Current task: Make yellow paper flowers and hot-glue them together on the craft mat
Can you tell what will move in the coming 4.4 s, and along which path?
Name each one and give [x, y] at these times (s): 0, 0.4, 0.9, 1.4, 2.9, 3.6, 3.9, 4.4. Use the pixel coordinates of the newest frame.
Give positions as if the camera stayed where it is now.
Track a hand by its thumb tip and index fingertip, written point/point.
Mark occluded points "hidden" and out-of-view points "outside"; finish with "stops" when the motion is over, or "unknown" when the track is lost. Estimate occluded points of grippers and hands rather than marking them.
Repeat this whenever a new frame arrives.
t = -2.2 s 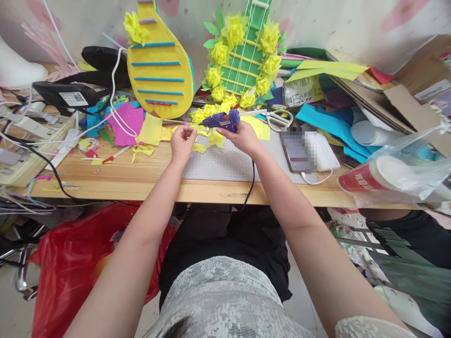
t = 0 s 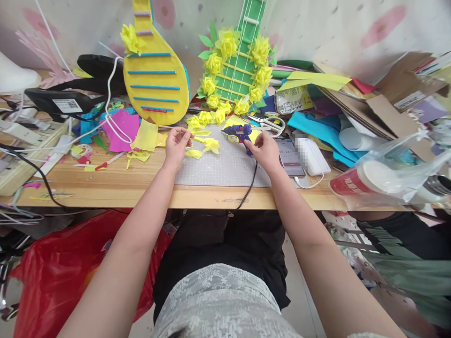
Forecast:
yellow paper flower: [212, 145] [212, 145] [211, 144] [212, 145] [209, 141] [211, 135] [214, 139] [218, 141]
small yellow paper petal: [189, 135] [191, 138] [196, 138] [204, 142] hidden hidden hidden hidden
left hand: [193, 130]/[185, 133] [196, 135]/[190, 136] [198, 140]/[191, 136] [205, 149]/[201, 140] [207, 148]/[206, 133] [206, 136]/[202, 132] [211, 139]/[208, 136] [215, 142]/[211, 137]
right hand: [245, 141]/[256, 144] [223, 151]/[226, 143] [211, 151]/[211, 136] [213, 153]/[213, 133] [213, 145]/[211, 133] [214, 143]/[218, 126] [215, 142]/[220, 126] [217, 138]/[224, 126]

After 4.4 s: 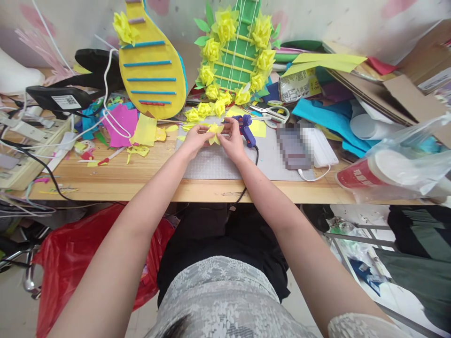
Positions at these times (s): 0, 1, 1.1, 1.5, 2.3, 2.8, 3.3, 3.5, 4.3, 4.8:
blue hot glue gun: [244, 122] [244, 122] [244, 122] [244, 122] [241, 122] [224, 124] [220, 124] stops
yellow paper flower: [215, 133] [211, 133] [210, 132] [202, 132] stops
left hand: [214, 135]/[210, 130] [183, 134]/[179, 133] [186, 140]/[181, 136] [187, 140]/[182, 139] [191, 132]/[191, 134] [190, 131]/[190, 132] stops
right hand: [216, 131]/[223, 118] [214, 138]/[216, 121] [215, 138]/[216, 122] [223, 135]/[219, 127] [237, 130]/[240, 130] [219, 134]/[225, 136] [217, 134]/[221, 134] [217, 133]/[220, 130] stops

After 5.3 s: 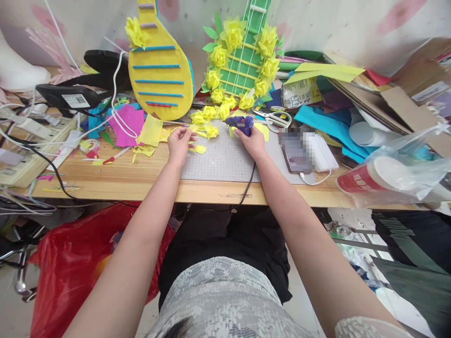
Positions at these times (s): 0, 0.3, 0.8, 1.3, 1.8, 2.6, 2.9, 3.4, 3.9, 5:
small yellow paper petal: [192, 130] [188, 128] [191, 129] [194, 129] [205, 134] [210, 134] hidden hidden hidden hidden
left hand: [191, 129]/[190, 130] [187, 126]/[186, 127] [189, 127]/[189, 125] [193, 128]/[188, 126] [205, 133]/[201, 133] [209, 134]/[205, 134] [210, 135]/[205, 135] [209, 131]/[202, 129] [209, 135]/[203, 129] [213, 139]/[205, 129]
right hand: [236, 129]/[241, 128] [239, 130]/[251, 129] [215, 144]/[218, 123] [217, 144]/[213, 126] [217, 142]/[217, 125] [216, 142]/[216, 125] [216, 142]/[216, 125] [215, 142]/[215, 125] stops

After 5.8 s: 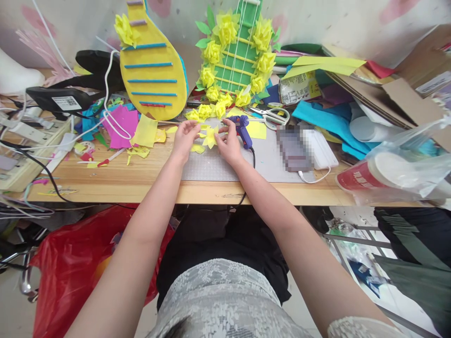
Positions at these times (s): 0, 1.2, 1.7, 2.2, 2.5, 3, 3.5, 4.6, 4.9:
blue hot glue gun: [240, 123] [240, 123] [239, 124] [237, 123] [255, 111] [225, 130] [222, 132] [235, 128] [254, 123]
small yellow paper petal: hidden [195, 144] [194, 142] [196, 131] [197, 134] [192, 133] [195, 133] [194, 133] [191, 130]
left hand: [199, 126]/[196, 124] [196, 149]/[196, 144] [197, 146]/[194, 145] [196, 132]/[194, 131] [197, 134]/[194, 135] [193, 130]/[187, 134] [195, 131]/[190, 135] [192, 132]/[188, 132] [188, 126]/[185, 128]
right hand: [216, 133]/[222, 120] [219, 132]/[217, 126] [242, 135]/[253, 138] [232, 132]/[239, 133] [245, 119]/[248, 119] [217, 133]/[222, 143] [214, 139]/[219, 142] [226, 134]/[231, 141] [246, 128]/[250, 131]

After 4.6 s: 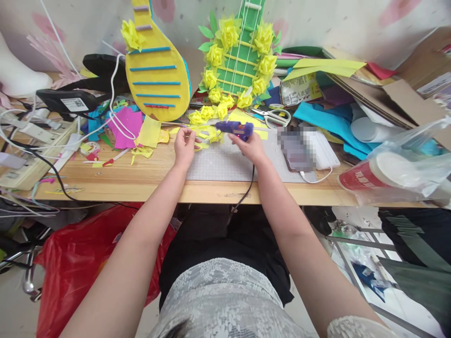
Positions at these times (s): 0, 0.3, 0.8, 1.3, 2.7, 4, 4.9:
blue hot glue gun: [237, 129] [255, 123] [250, 129] stops
left hand: [195, 132]/[190, 132] [191, 127]/[187, 129] [186, 126]/[184, 127] [196, 129]/[190, 131] [200, 134]/[196, 125] [205, 142]/[200, 130] [209, 142]/[204, 128]
right hand: [228, 134]/[233, 142] [247, 128]/[252, 132] [245, 130]/[254, 126] [217, 141]/[219, 121] [215, 145]/[212, 126] stops

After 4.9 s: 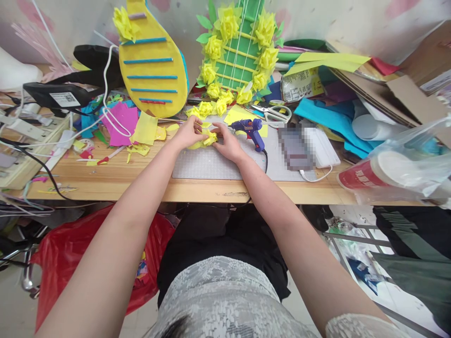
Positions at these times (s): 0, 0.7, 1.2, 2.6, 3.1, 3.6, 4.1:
left hand: [208, 139]/[202, 125] [209, 140]/[206, 127] [211, 135]/[208, 124] [189, 116]/[190, 119] [198, 135]/[194, 137] [203, 144]/[198, 141] [176, 127]/[175, 126]
right hand: [214, 144]/[211, 125] [211, 141]/[212, 123] [213, 138]/[216, 119] [216, 137]/[219, 118] [220, 133]/[216, 117] [248, 144]/[246, 146] [247, 136]/[258, 131]

